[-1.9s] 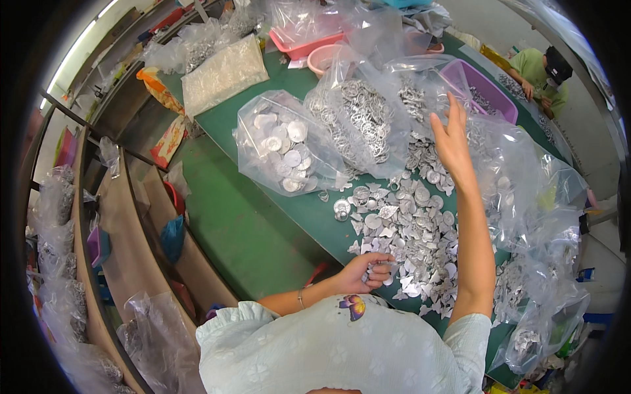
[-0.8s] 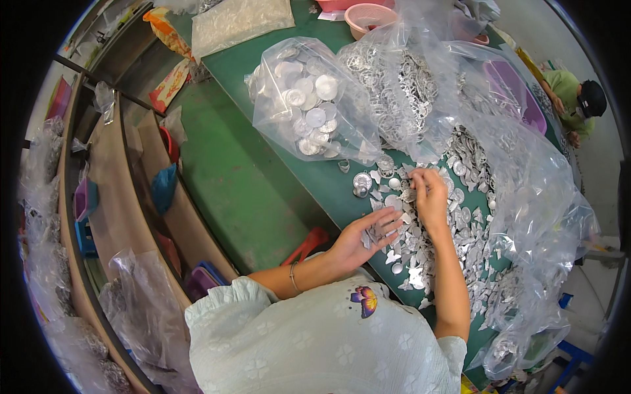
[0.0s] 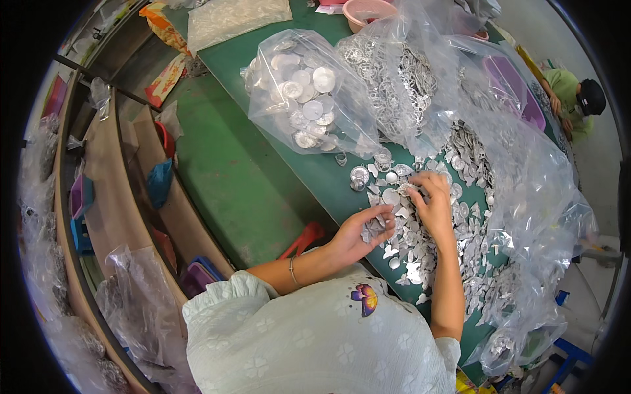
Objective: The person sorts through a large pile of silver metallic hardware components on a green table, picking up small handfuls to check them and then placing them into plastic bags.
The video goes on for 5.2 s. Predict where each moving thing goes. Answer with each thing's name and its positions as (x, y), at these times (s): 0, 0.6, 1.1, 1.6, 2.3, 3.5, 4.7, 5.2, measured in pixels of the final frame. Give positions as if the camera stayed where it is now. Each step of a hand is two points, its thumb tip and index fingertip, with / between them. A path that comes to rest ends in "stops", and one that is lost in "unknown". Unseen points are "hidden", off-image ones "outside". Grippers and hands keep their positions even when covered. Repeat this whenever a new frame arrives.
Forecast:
handful of small silver metal pieces: (374, 229) (368, 235) (367, 237) (368, 230) (374, 239) (382, 240) (380, 240) (392, 250)
left hand: (375, 210)/(392, 205) (376, 216)/(388, 221) (374, 212)/(372, 229) (370, 209)/(387, 208) (384, 223)/(396, 215) (393, 225)/(404, 215) (391, 225)/(403, 227) (400, 228)/(407, 235)
right hand: (410, 192)/(412, 185) (417, 194)/(420, 183) (391, 176)/(383, 164) (414, 171)/(421, 159) (427, 170)/(434, 165) (436, 178)/(441, 176) (425, 216)/(432, 200) (427, 213)/(438, 192)

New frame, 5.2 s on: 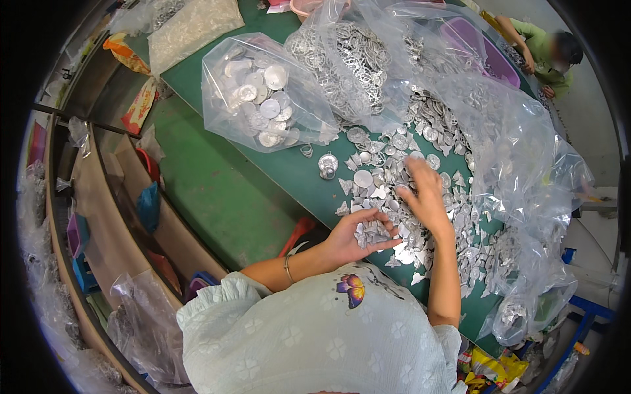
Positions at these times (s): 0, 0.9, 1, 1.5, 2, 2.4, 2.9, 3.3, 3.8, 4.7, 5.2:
handful of small silver metal pieces: (373, 233) (361, 238) (360, 240) (360, 237) (360, 237) (361, 237) (363, 239) (363, 240) (366, 240) (368, 241) (371, 244)
few silver oval medallions: hidden hidden hidden hidden hidden hidden hidden hidden hidden (427, 223) (476, 251)
left hand: (376, 210)/(385, 216) (377, 217)/(387, 216) (376, 217)/(386, 217) (373, 214)/(383, 221) (374, 216)/(381, 222) (374, 216)/(381, 222) (377, 219)/(382, 224) (378, 219)/(383, 226) (380, 220)/(385, 227) (382, 222)/(390, 226) (386, 225)/(392, 229)
right hand: (405, 190)/(412, 166) (416, 194)/(422, 191) (429, 192)/(434, 190) (403, 185)/(409, 180) (407, 179)/(412, 171) (449, 203)/(453, 188) (457, 211)/(455, 204) (458, 208)/(458, 199) (442, 184)/(450, 178) (425, 228)/(436, 220) (486, 244)/(485, 234)

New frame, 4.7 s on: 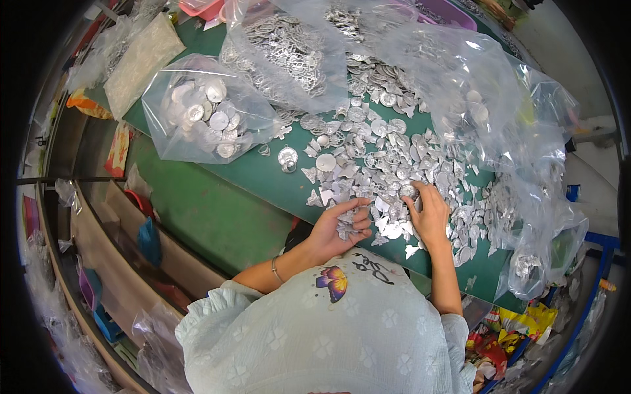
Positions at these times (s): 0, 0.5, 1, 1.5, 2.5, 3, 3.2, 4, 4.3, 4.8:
handful of small silver metal pieces: (346, 225) (350, 226) (353, 227) (365, 233) (398, 231) (403, 232) (405, 234) (400, 233) (392, 233) (406, 237)
few silver oval medallions: (408, 192) (468, 210) (451, 211) (460, 217) (476, 230) (460, 234) (462, 236) (515, 280) hidden hidden
left hand: (357, 202)/(366, 204) (361, 203)/(369, 207) (364, 205)/(372, 208) (373, 214)/(381, 208) (401, 202)/(424, 210) (408, 207)/(428, 213) (410, 208)/(428, 215) (406, 209)/(424, 214) (403, 212)/(411, 221) (413, 218)/(429, 218)
right hand: (407, 197)/(416, 187) (478, 200)/(474, 189) (437, 206)/(443, 204) (409, 200)/(422, 188) (469, 222)/(472, 218) (471, 228)/(466, 208) (472, 231)/(468, 210) (524, 277)/(526, 272) (477, 238)/(482, 231) (460, 220)/(469, 216)

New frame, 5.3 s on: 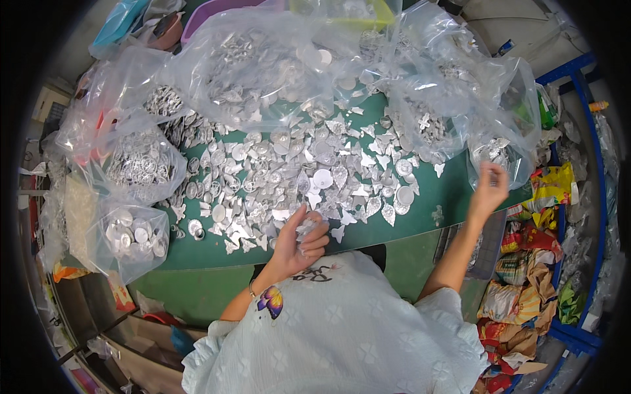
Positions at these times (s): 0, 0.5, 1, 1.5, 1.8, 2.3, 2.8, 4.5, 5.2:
handful of small silver metal pieces: (306, 231) (307, 234) (308, 220) (322, 189) (330, 171) (344, 170) (345, 169) (401, 105) (346, 137)
left hand: (302, 205)/(316, 220) (303, 204)/(317, 212) (294, 195)/(316, 183) (312, 197)/(313, 166) unknown
right hand: (480, 164)/(482, 166) (388, 167)/(390, 158) (340, 181)/(342, 153) (317, 157)/(302, 156) (327, 146)/(322, 158) (336, 149)/(334, 160) (338, 151)/(336, 160) (412, 58)/(354, 62) (302, 156)/(298, 155)

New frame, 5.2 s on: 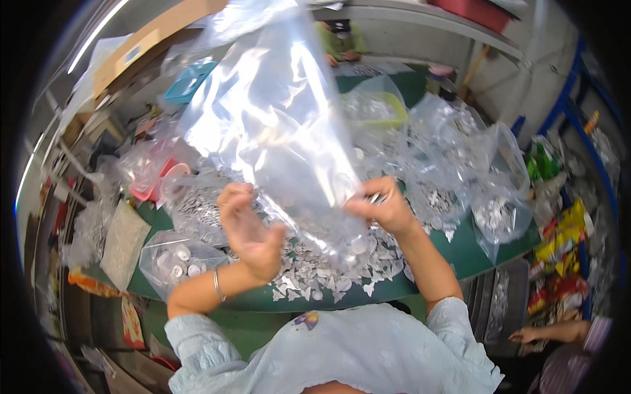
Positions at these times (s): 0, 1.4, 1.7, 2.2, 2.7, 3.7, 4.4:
handful of small silver metal pieces: (375, 199) hidden hidden hidden hidden (423, 190) (410, 194)
empty clear plastic bag: (281, 128) (364, 251) (332, 250) (346, 223) (354, 222) (398, 204) (388, 208)
stack of flat plastic bags: hidden hidden (244, 20) (244, 20) (244, 20) (286, 3) (288, 0)
left hand: (289, 227)/(250, 190) (327, 309)/(330, 256) (378, 296)/(323, 219) (279, 244)/(249, 225) (263, 274)/(263, 261) outside (267, 8)/outside
right hand: (351, 210)/(348, 210) (384, 219)/(384, 216) (335, 214)/(337, 207) (349, 196)/(351, 191) (379, 181)/(384, 180) (404, 190)/(413, 193) (395, 193)/(398, 193)

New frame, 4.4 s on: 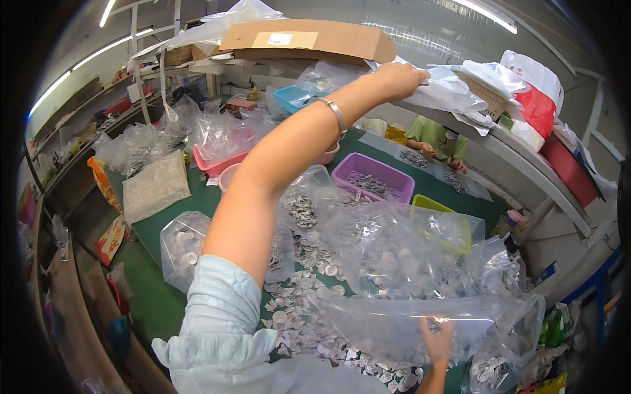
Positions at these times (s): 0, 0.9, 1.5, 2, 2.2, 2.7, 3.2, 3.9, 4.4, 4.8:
handful of small silver metal pieces: (435, 325) hidden hidden (399, 328) (405, 337) (437, 338) hidden hidden hidden hidden
empty clear plastic bag: (409, 327) (446, 309) (391, 287) (404, 304) (403, 312) (407, 317) (438, 328) (429, 367) (375, 315) (393, 319)
left hand: (418, 87)/(424, 79) (471, 345)/(447, 239) (341, 270)/(346, 265) (373, 315)/(371, 312) (382, 326)/(378, 321) (357, 304)/(369, 290) (389, 363)/(416, 351) (383, 329)/(419, 316) (369, 308)/(385, 295) (363, 338)/(374, 303)
right hand: (423, 319)/(425, 319) (423, 301)/(425, 300) (442, 270)/(442, 273) (374, 328)/(372, 319) (380, 329)/(381, 325) (429, 329)/(434, 338) (439, 295)/(428, 290) (451, 369)/(503, 374) (399, 336)/(426, 318) (455, 323)/(449, 318)

